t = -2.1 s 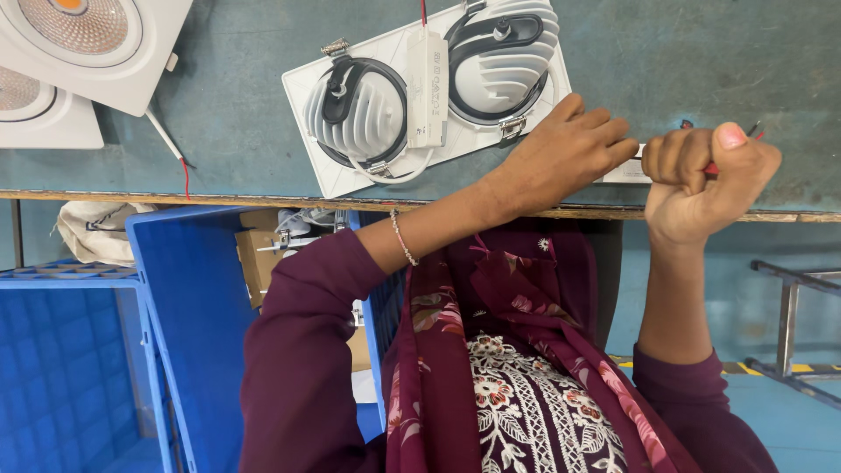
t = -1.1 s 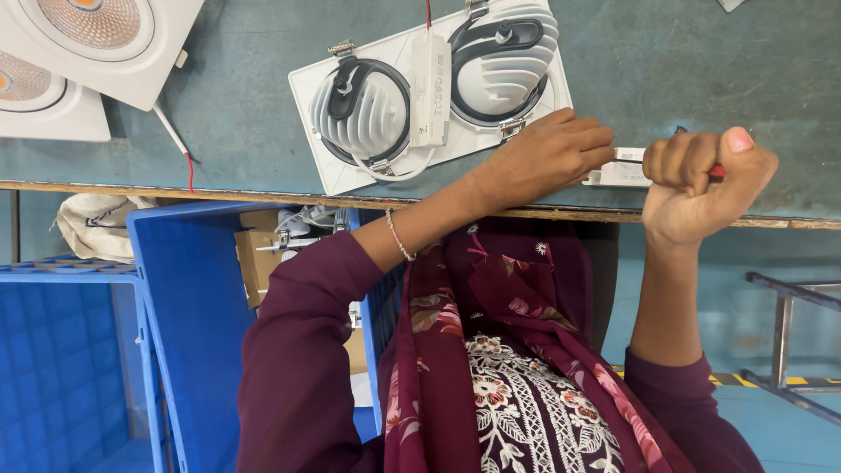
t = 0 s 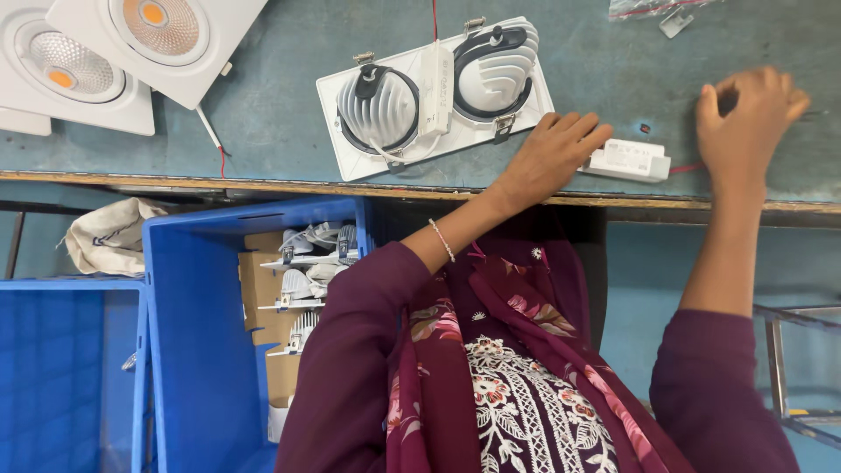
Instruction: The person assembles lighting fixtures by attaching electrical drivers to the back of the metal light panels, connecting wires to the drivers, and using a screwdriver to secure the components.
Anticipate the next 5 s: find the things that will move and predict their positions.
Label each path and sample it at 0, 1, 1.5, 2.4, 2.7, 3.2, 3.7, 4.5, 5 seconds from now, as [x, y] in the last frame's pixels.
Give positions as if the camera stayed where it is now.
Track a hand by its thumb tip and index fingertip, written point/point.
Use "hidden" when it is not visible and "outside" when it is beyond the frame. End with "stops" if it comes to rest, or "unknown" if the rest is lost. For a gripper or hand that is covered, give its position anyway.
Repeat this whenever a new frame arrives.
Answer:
white LED driver box: [627, 160] [622, 155] [614, 152] [614, 152] [623, 140] [620, 137] [620, 144] [619, 142] [627, 143]
small grey terminal cover: [675, 22] [650, 66] [592, 134] [587, 139] [594, 138] hidden hidden hidden hidden
left hand: [584, 153]/[604, 135] [572, 149]/[573, 140] [570, 146]/[571, 137] [570, 149]/[575, 137] [592, 143]/[586, 125] [590, 153]/[593, 117] [593, 162]/[593, 130] [591, 151]/[591, 127] [602, 150]/[595, 128]
right hand: [706, 96]/[719, 104] [654, 80]/[656, 59] [602, 149]/[604, 120] [599, 148]/[606, 126] [604, 155]/[606, 120] [596, 156]/[613, 135] [592, 166]/[610, 140] [598, 158]/[614, 142] [602, 154]/[616, 140]

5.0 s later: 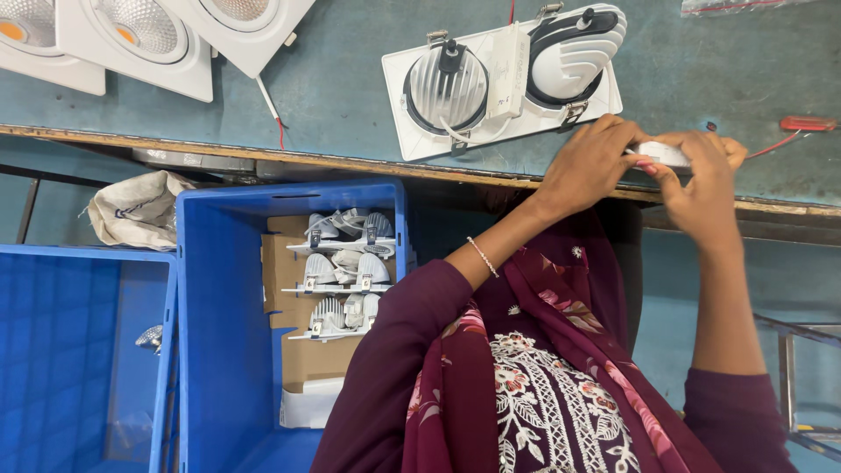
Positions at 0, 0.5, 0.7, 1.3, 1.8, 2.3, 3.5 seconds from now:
white twin-lamp light fixture with attached driver: [502, 83] [502, 83] [502, 83] [501, 88] [507, 81] [509, 85] [514, 22]
white LED driver box: [670, 155] [697, 127] [724, 34] [522, 65] [522, 123] [506, 25] outside
left hand: [646, 160]/[640, 138] [641, 167]/[651, 136] [565, 165]/[569, 139] [507, 154]/[502, 126] [502, 149]/[485, 125] [519, 144]/[514, 117] [554, 2]/outside
right hand: [643, 165]/[658, 153] [679, 149]/[676, 134] [686, 87]/[668, 85] [572, 77]/[574, 55] [545, 145]/[559, 115] [519, 87]/[536, 81] [560, 51]/[572, 24]

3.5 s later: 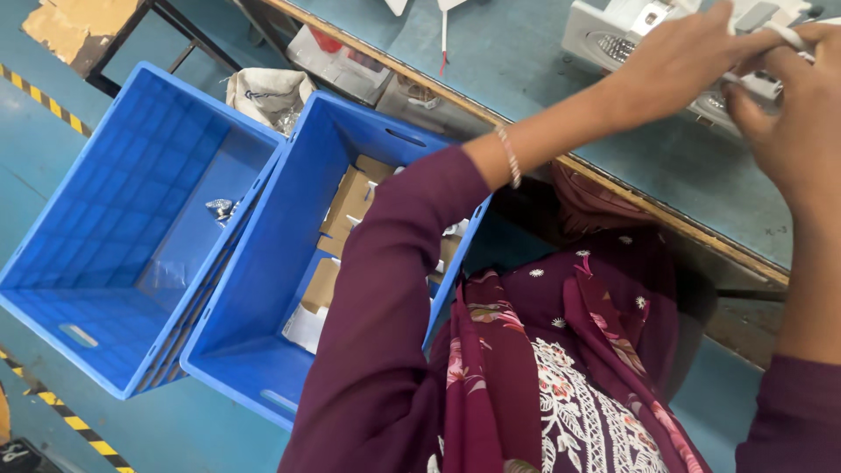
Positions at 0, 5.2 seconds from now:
white twin-lamp light fixture with attached driver: [696, 59] [350, 319]
left hand: [732, 62]/[788, 22] [349, 305]/[315, 321]

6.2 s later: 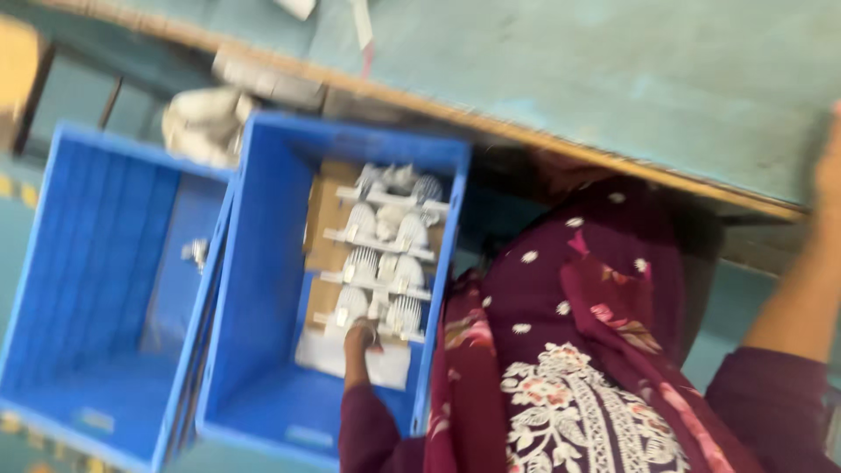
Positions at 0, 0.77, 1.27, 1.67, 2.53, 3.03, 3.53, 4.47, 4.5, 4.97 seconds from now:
left hand: [386, 350]/[386, 316] outside outside outside outside outside outside outside outside outside
right hand: [808, 126]/[812, 128] outside outside outside outside outside unknown

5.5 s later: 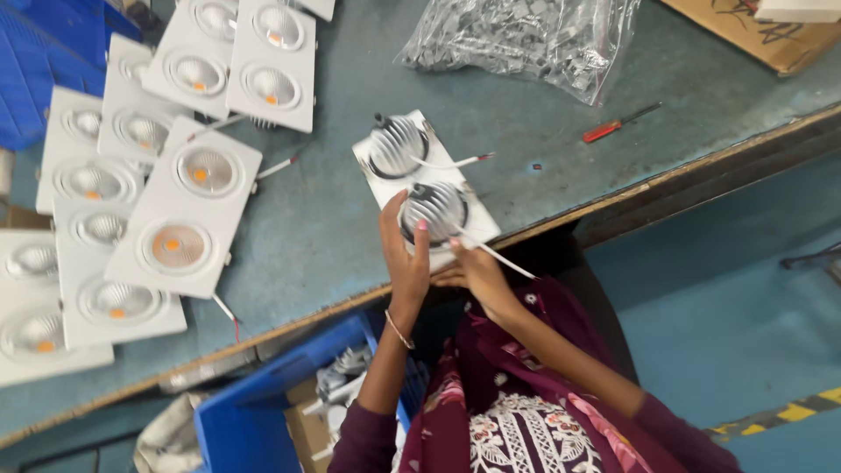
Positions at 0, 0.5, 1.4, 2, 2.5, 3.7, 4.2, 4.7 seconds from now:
white twin-lamp light fixture: [420, 188] [393, 196] [400, 172] stops
left hand: [413, 217]/[394, 192] [420, 232]/[383, 214] [451, 272]/[456, 257] [480, 216]/[478, 202] [486, 217]/[481, 211] [481, 228]/[478, 226] [484, 230]/[480, 230] [471, 224]/[471, 225]
right hand: [457, 242]/[444, 254] [616, 219]/[604, 227] unknown

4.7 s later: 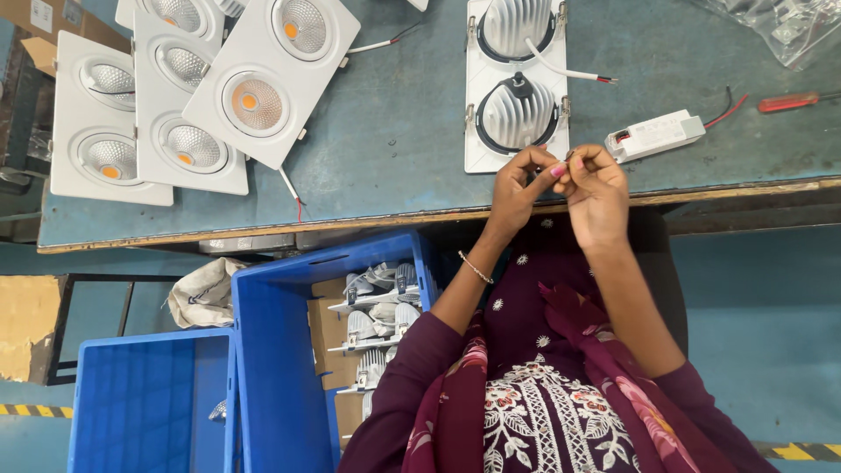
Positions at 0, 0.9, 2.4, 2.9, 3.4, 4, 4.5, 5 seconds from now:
red-handled screwdriver: [812, 99] [812, 99] [598, 147] [589, 143] [583, 141] [583, 146] [618, 153] [615, 155]
white LED driver box: [654, 137] [637, 137] [578, 163] stops
left hand: [558, 170]/[557, 171] [545, 162]/[551, 158] [555, 172]/[549, 170] [555, 172]/[549, 170] [556, 173]/[551, 171] [564, 173]/[561, 168] [573, 167]/[566, 162] [584, 168]/[574, 167]
right hand: [578, 157]/[574, 156] [630, 136]/[637, 135] [667, 91]/[655, 155] [648, 89]/[648, 152] [630, 87]/[643, 146] [624, 92]/[633, 146] [699, 104]/[674, 163] [681, 112]/[667, 169]

